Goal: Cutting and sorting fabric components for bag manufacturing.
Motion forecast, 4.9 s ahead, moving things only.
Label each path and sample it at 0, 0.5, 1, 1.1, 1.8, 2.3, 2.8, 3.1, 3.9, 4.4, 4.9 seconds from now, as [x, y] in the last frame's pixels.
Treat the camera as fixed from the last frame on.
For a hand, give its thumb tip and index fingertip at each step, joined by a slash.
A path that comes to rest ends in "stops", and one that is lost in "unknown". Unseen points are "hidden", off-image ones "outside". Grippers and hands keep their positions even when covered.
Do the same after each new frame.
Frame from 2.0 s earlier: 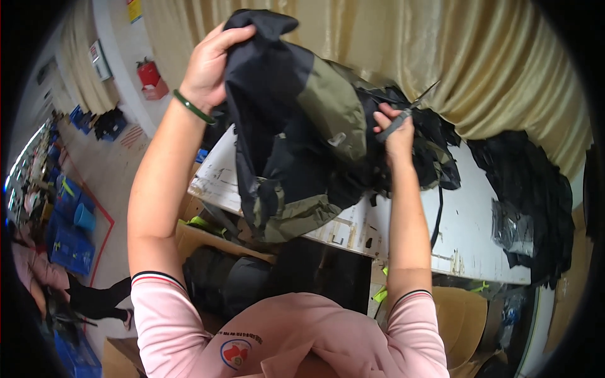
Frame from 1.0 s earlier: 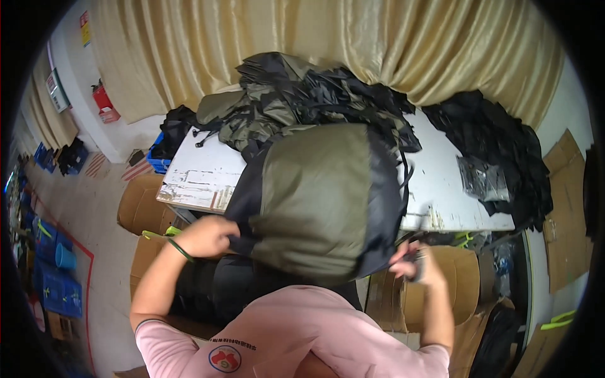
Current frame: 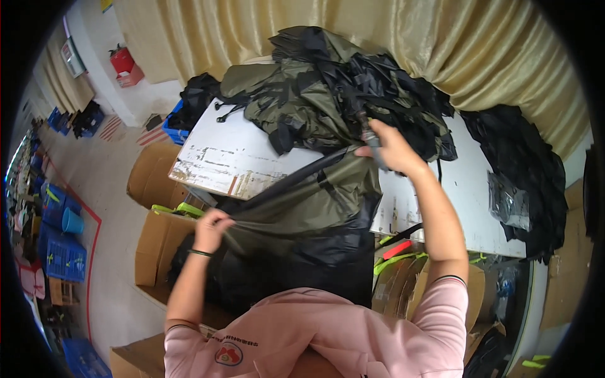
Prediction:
scissors with gray-wrapped handles: [369, 135] [415, 207] [428, 224] [430, 223] [387, 194] [423, 192] [407, 187] [369, 248] [388, 250] [387, 256] [383, 257]
olive and black fabric bag piece: [307, 203] [315, 231] [316, 238] [322, 231] [321, 224] [327, 221] [315, 199] stops
left hand: [236, 222]/[231, 221] [322, 216]/[325, 205] [333, 226]/[332, 223] [334, 212]/[334, 209] [308, 203]/[308, 193] [277, 194]/[277, 189] [310, 180]/[313, 166] [340, 250]/[345, 242] [347, 239]/[350, 236] [349, 239]/[355, 236] [350, 241]/[355, 238]
right hand: [362, 152]/[366, 140] [392, 227]/[403, 222] [405, 236]/[415, 234] [407, 239]/[417, 236] [386, 207]/[388, 195] [414, 208]/[419, 203] [400, 197]/[402, 189] [368, 259]/[373, 245] [391, 270]/[406, 253] [399, 275]/[407, 258] [394, 275]/[403, 260]

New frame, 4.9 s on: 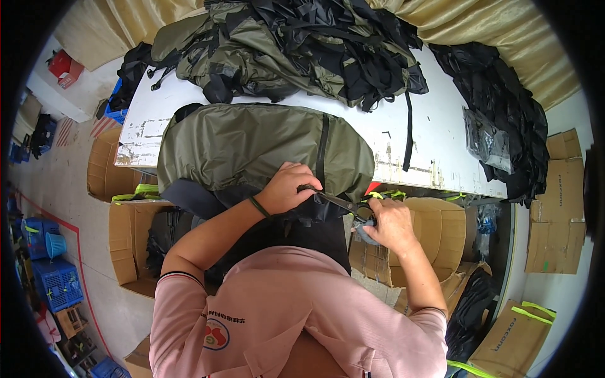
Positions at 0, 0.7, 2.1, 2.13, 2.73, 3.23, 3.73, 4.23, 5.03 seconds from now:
scissors with gray-wrapped handles: [354, 208] [350, 210] [342, 216] [342, 216] [359, 213] [355, 185] [375, 190] [374, 217] [353, 198]
left hand: [312, 194]/[318, 190] [312, 196]/[319, 193] [310, 195]/[316, 191] [310, 195]/[316, 191] [308, 195]/[313, 191] [315, 201]/[317, 200] [326, 207]/[323, 207] [303, 178]/[306, 179] [308, 191]/[307, 190]
right hand: [367, 227]/[376, 210] [364, 230]/[373, 214] [355, 236]/[365, 222] [355, 236]/[364, 222] [344, 225]/[354, 213] [329, 202]/[339, 195] [340, 216]/[352, 206] [339, 244]/[350, 232] [341, 203]/[349, 195]

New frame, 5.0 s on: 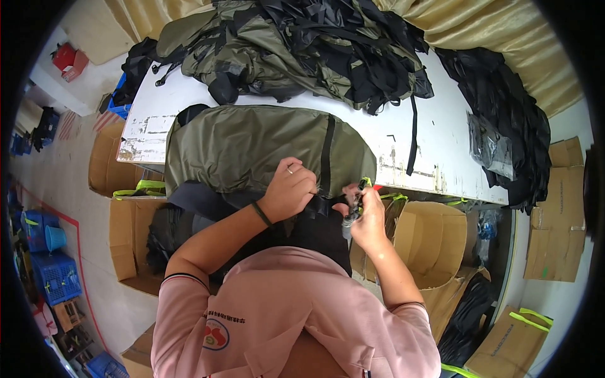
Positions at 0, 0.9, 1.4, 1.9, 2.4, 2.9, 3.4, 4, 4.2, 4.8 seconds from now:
scissors with gray-wrapped handles: [357, 200] [380, 186] [389, 183] [338, 163] [243, 155] [355, 81] [410, 81] [406, 128] [401, 166] [497, 79]
olive and black fabric bag piece: [267, 154] [272, 157] [266, 158] [254, 169] [121, 181] [98, 141] hidden hidden hidden hidden
olive and black fabric bag piece: hidden hidden hidden hidden hidden [303, 42] [338, 49] [358, 62] [334, 90] [347, 89]
left hand: [312, 192]/[312, 192] [233, 193]/[233, 187] [226, 194]/[225, 193] [227, 209]/[224, 169] [56, 156]/[57, 156] [194, 67]/[189, 46] [301, 47]/[296, 29] [293, 47]/[292, 37] [240, 110]/[241, 97] [309, 58]/[317, 50]
right hand: [344, 205]/[353, 197] [368, 189]/[371, 183] [379, 185]/[383, 180] [311, 189]/[321, 179] [232, 176]/[241, 162] [334, 90]/[341, 84] [396, 81]/[409, 82] [383, 126]/[396, 126] [379, 167]/[392, 165] [473, 67]/[480, 74]

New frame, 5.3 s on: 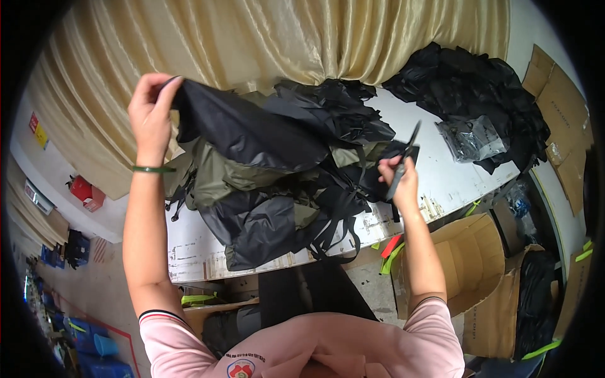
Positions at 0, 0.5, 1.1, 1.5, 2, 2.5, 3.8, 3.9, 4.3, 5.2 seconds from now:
scissors with gray-wrapped handles: [405, 157] [300, 182] [310, 229] [363, 235] [405, 225] [400, 242] [349, 242] [352, 241] [350, 238] [374, 232]
olive and black fabric bag piece: [274, 170] [226, 203] [270, 288] [306, 289] [296, 293] [302, 294] [265, 227] [264, 228] [253, 232] [262, 230]
left hand: [173, 83]/[169, 83] [84, 138]/[88, 133] [285, 291]/[276, 276] [283, 302]/[278, 295] [244, 299]/[242, 297] [249, 310]/[249, 305] [306, 252]/[311, 242] [308, 249]/[312, 240] [311, 255]/[312, 245] [334, 245]/[330, 242]
right hand: [380, 166]/[389, 163] [280, 200]/[285, 186] [303, 269]/[310, 255] [351, 270]/[356, 252] [391, 261]/[398, 245] [390, 264]/[397, 252] [340, 250]/[344, 240] [338, 251]/[344, 243] [346, 241]/[346, 244] [359, 245]/[366, 236]

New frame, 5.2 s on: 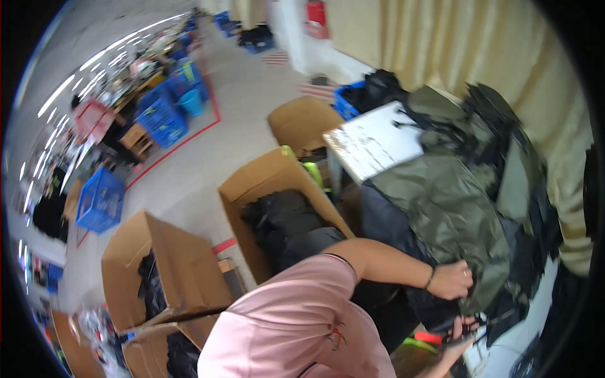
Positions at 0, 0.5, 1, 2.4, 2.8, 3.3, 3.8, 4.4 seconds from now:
scissors with gray-wrapped handles: [473, 326] [472, 318] [466, 320] [462, 314] [461, 314] [459, 316] [465, 305] [458, 315]
olive and black fabric bag piece: [440, 222] [448, 231] [452, 236] [446, 232] [444, 231] [442, 230] [434, 224] [437, 229]
left hand: [456, 299]/[458, 295] [442, 295]/[455, 287] [447, 282]/[451, 281] [448, 291]/[451, 289] stops
right hand: [457, 319]/[466, 321] [449, 313]/[458, 315] [448, 316]/[457, 318] [453, 332]/[471, 333] [455, 333]/[470, 332] [449, 334]/[466, 333] [447, 313]/[466, 311] [444, 331]/[465, 332]

